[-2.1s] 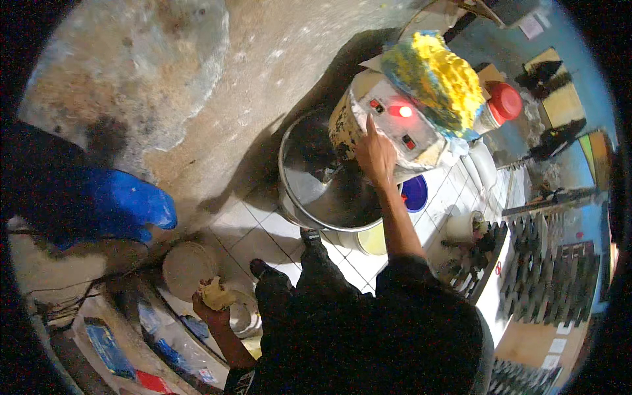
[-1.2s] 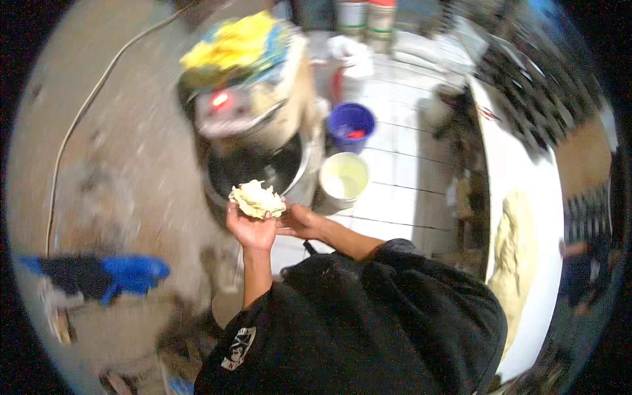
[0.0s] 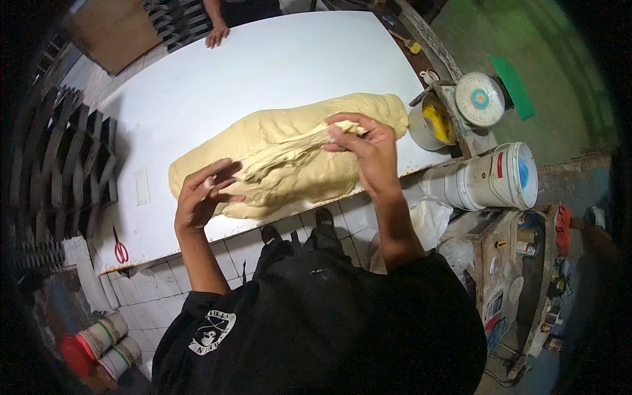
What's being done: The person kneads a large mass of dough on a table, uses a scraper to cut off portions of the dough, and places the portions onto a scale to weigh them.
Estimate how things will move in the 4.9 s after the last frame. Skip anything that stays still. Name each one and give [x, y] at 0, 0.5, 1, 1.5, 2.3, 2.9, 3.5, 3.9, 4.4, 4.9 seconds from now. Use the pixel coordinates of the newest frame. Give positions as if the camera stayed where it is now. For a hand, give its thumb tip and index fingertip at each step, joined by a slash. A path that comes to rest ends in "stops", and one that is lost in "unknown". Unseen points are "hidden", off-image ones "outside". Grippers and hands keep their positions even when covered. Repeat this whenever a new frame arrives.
large mass of dough: [286, 158] [304, 147] [318, 142] [318, 142] [314, 144] [312, 129] [296, 139] [277, 144] [255, 153] [249, 148]
left hand: [208, 183]/[227, 160] [347, 171]/[353, 151] [363, 139]/[363, 119] [354, 120]/[353, 117] [347, 187]/[343, 176] [268, 78]/[261, 72] [327, 98]/[312, 89] [272, 201]/[255, 177] [265, 191]/[260, 175] [201, 132]/[201, 125]
right hand: [332, 129]/[328, 119] [357, 146]/[356, 127] [387, 108]/[387, 95] [378, 120]/[371, 116] [371, 161]/[364, 151] [382, 82]/[375, 75] [346, 107]/[342, 97] [339, 137]/[334, 117] [302, 182]/[286, 174] [259, 115]/[263, 102]

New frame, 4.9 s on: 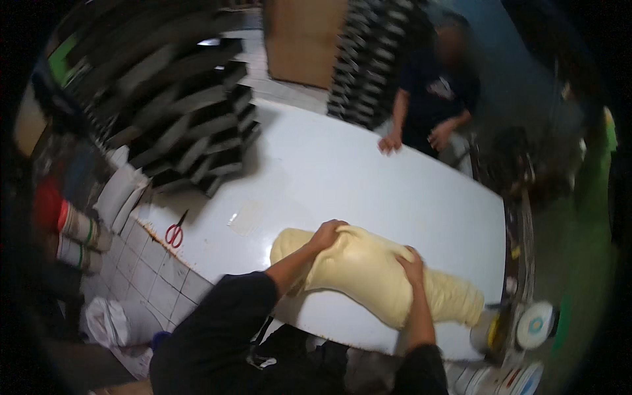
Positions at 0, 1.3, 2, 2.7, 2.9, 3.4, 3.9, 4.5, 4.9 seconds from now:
large mass of dough: [367, 274] [384, 277] [407, 288] [417, 291] [425, 292] [401, 282] [378, 271] [360, 264] [374, 272]
left hand: [343, 232]/[346, 224] [307, 277]/[306, 255] [413, 266]/[416, 248] [438, 285]/[440, 267] [430, 257]/[414, 269] [401, 307]/[397, 291] [364, 269]/[354, 247] [250, 230]/[239, 217] [247, 214]/[245, 214]
right hand: [396, 256]/[404, 246] [414, 292]/[423, 281] [437, 283]/[446, 273] [465, 284]/[467, 276] [488, 283]/[483, 283] [442, 285]/[442, 282] [420, 283]/[428, 271] [374, 257]/[388, 248] [334, 288]/[338, 282]

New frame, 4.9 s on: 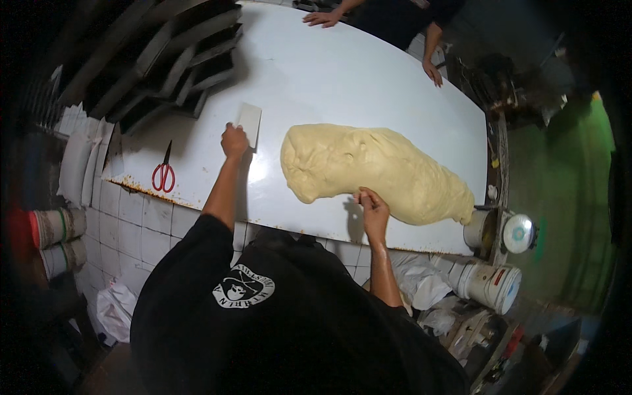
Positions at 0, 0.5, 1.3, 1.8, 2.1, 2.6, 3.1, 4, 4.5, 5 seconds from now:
large mass of dough: [380, 173] [380, 173] [370, 162] [362, 171] [369, 171] [395, 176] stops
white dough scraper: [248, 125] [374, 222] [315, 121] [303, 161] [284, 109] [361, 169] [462, 257] [456, 318] [459, 310] [461, 275]
cut portion of dough: hidden hidden hidden hidden [255, 151] [248, 140] [356, 196] [544, 242] stops
left hand: [238, 128]/[235, 129] [312, 209]/[314, 187] [236, 174]/[233, 163] [286, 166]/[292, 155] [255, 174]/[252, 167] [269, 137]/[250, 125] [369, 152]/[370, 159] [555, 225]/[551, 228] [561, 209]/[554, 199] [416, 207]/[424, 193]
right hand: [362, 194]/[362, 187] [369, 220]/[370, 216] [313, 130]/[318, 133] [297, 170]/[303, 173] [282, 120]/[287, 122] [354, 168]/[362, 162] [458, 255]/[455, 252] [454, 318]/[451, 319] [458, 309]/[454, 308] [457, 271]/[453, 269]

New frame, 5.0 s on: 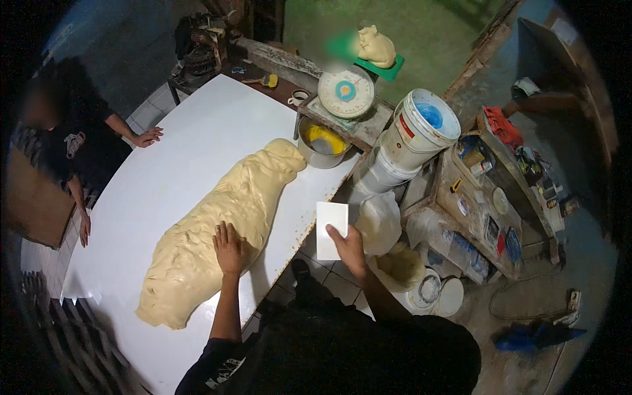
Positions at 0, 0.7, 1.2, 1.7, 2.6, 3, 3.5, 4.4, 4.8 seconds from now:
large mass of dough: [219, 233] [219, 233] [219, 233] [219, 233] [210, 244] [200, 260] [207, 253] [218, 256] [232, 219]
white dough scraper: [332, 230] [427, 79] [385, 38] [352, 73] [316, 255] [283, 292] [187, 305] [186, 315] [130, 281]
cut portion of dough: [375, 47] [375, 47] [363, 44] [177, 121] [91, 205] stops
left hand: [240, 241]/[228, 225] [284, 133]/[281, 131] [348, 34]/[337, 40] [152, 132]/[160, 113] [152, 288]/[149, 289] [191, 335]/[180, 333] [196, 318]/[184, 312] [189, 334]/[176, 324] [171, 360]/[161, 358]
right hand: [328, 228]/[330, 226] [429, 72]/[429, 73] [380, 30]/[375, 28] [361, 63]/[355, 54] [312, 249]/[313, 240] [279, 287]/[281, 278] [193, 312]/[193, 306] [190, 322]/[194, 317] [135, 287]/[135, 280]

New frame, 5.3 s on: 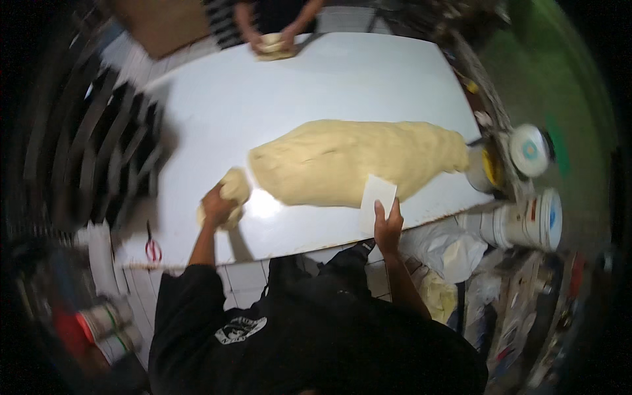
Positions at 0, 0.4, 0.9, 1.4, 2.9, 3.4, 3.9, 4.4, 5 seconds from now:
large mass of dough: [355, 161] [355, 161] [355, 161] [355, 161] [355, 161] [355, 161] [355, 161] [356, 162] [341, 166]
white dough scraper: [377, 204] [467, 236] [477, 260] [472, 275] [563, 157] [556, 88] [459, 156] [318, 191] [253, 127]
cut portion of dough: [228, 196] [301, 173] [575, 126] [560, 133] [558, 132] [489, 64] [251, 106] [223, 111] [223, 111]
left hand: [233, 205]/[220, 186] [322, 169]/[314, 147] [574, 115]/[579, 104] [557, 94]/[556, 86] [557, 123]/[551, 114] [477, 56]/[489, 51] [232, 88]/[242, 83] [294, 201]/[297, 183] [218, 238]/[213, 227]
right hand: [374, 201]/[379, 195] [470, 233]/[469, 234] [483, 264]/[482, 264] [478, 276]/[478, 280] [566, 151]/[563, 150] [563, 87]/[557, 80] [464, 149]/[463, 147] [316, 202]/[326, 199] [255, 138]/[263, 132]

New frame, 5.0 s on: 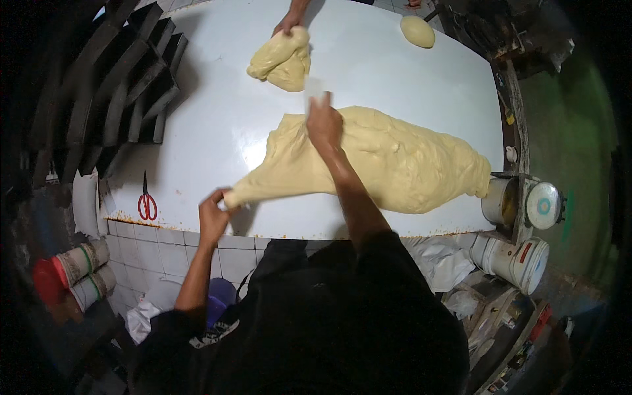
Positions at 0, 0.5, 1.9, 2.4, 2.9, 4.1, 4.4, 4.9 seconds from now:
large mass of dough: [380, 160] [371, 160] [402, 154] stops
white dough scraper: [315, 94] [312, 158] [323, 161] [484, 240] [507, 286] [483, 251] [501, 261] [571, 219]
cut portion of dough: hidden hidden [225, 192] [332, 213] [580, 228] [577, 225] [577, 225] [577, 210]
left hand: [238, 207]/[235, 193] [296, 191]/[297, 176] [216, 201]/[203, 169] [347, 201]/[345, 184] [581, 220]/[590, 207] [427, 175]/[429, 159] [443, 172]/[444, 162] [579, 210]/[578, 200]
right hand: [315, 107]/[324, 103] [309, 169]/[317, 165] [321, 156]/[329, 142] [489, 240]/[487, 234] [510, 289]/[509, 286] [491, 250]/[491, 245] [510, 260]/[508, 259] [573, 206]/[571, 200]

